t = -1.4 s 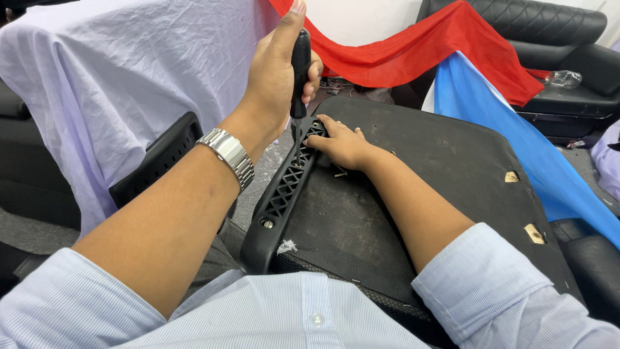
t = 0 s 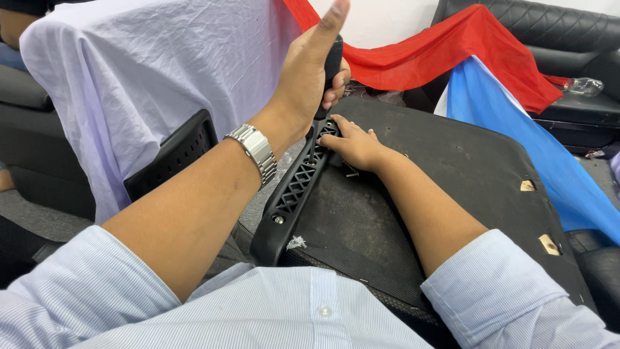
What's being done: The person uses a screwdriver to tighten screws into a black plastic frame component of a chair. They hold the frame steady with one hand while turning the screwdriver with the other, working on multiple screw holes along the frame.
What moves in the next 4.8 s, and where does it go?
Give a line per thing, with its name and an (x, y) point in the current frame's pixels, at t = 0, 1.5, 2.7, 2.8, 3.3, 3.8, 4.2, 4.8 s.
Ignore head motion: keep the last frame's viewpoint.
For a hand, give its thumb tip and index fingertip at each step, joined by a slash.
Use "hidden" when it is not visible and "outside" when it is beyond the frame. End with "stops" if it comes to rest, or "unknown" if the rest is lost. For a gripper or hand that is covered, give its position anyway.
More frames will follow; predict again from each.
left hand: outside/(337, 59) (313, 5)/(335, 51) (315, 1)/(334, 49) (321, 7)/(335, 45) (328, 2)/(342, 50) (331, 2)/(341, 42) (333, 2)/(333, 38) (340, 8)/(339, 40)

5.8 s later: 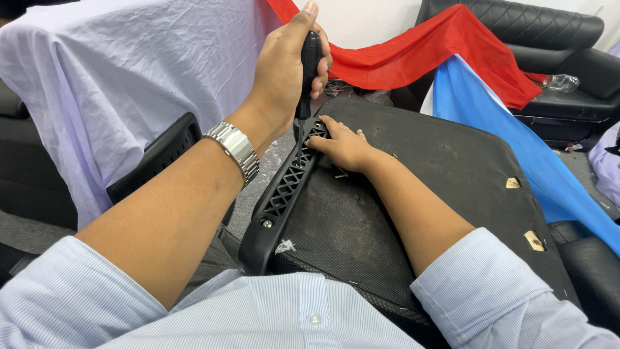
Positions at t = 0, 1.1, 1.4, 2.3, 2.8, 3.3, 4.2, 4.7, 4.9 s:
left hand: (312, 5)/(321, 51) (300, 1)/(313, 42) (295, 2)/(311, 51) (307, 1)/(323, 46) (314, 4)/(325, 44) (322, 10)/(324, 47) (321, 19)/(306, 34) (323, 20)/(329, 41) (334, 25)/(316, 32)

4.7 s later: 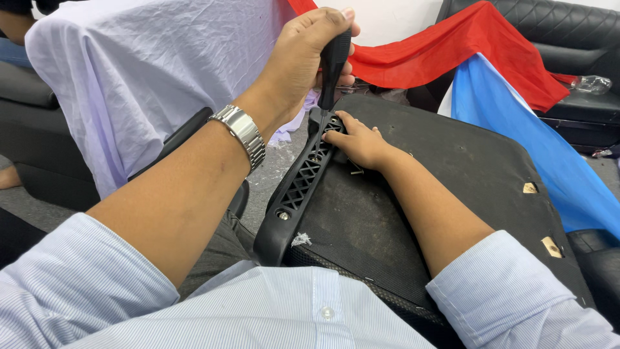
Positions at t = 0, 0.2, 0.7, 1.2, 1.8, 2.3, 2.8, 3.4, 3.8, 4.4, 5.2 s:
left hand: (347, 14)/(352, 37) (358, 20)/(339, 27) (350, 15)/(339, 33) (334, 8)/(351, 39) (341, 9)/(347, 38) (349, 14)/(329, 33) (342, 11)/(361, 45) (330, 6)/(337, 33) (344, 12)/(343, 31) (339, 4)/(357, 36) (335, 10)/(352, 33)

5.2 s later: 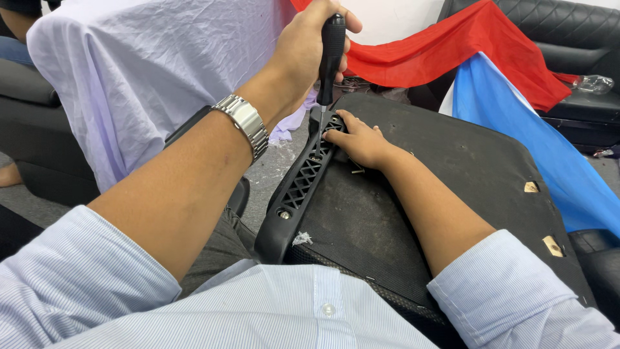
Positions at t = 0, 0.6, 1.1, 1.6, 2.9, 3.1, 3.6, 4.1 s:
left hand: (337, 6)/(354, 29) (370, 17)/(354, 31) (350, 8)/(346, 37) outside/(352, 34) (358, 17)/(332, 27) (353, 13)/(340, 27) (348, 1)/(336, 17) outside/(331, 31)

